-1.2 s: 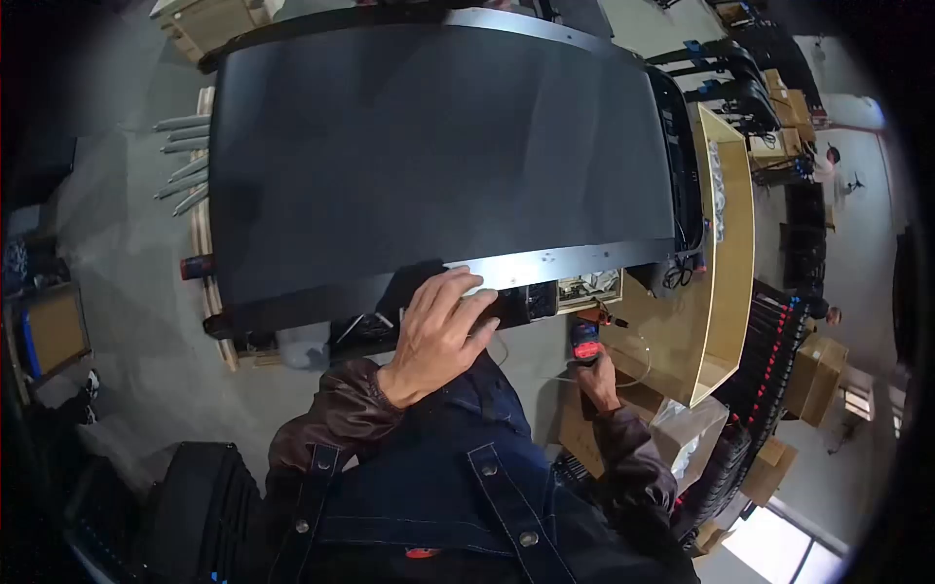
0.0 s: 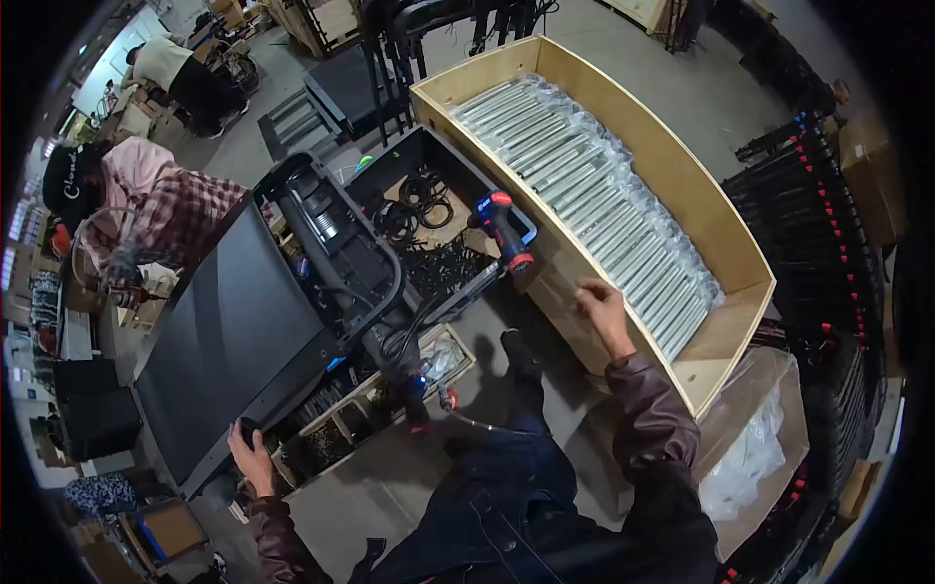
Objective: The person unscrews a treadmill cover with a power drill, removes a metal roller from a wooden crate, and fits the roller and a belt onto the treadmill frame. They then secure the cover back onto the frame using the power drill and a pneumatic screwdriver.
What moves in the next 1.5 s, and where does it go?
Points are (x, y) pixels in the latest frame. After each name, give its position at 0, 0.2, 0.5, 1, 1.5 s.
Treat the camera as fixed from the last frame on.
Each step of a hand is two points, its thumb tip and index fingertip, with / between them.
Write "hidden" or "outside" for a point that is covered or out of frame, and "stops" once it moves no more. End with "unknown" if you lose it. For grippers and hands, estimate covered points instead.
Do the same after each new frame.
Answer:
metal roller with plastic-wrapped ends: hidden hidden (580, 191) (618, 171) (597, 155)
left hand: (254, 433)/(236, 419) (294, 414)/(275, 405) (386, 451)/(373, 449) (495, 309)/(486, 308) (606, 174)/(594, 179)
right hand: (576, 291)/(573, 285) (585, 213)/(581, 215) (567, 198)/(569, 205) (595, 187)/(600, 194) (637, 178)/(636, 164)

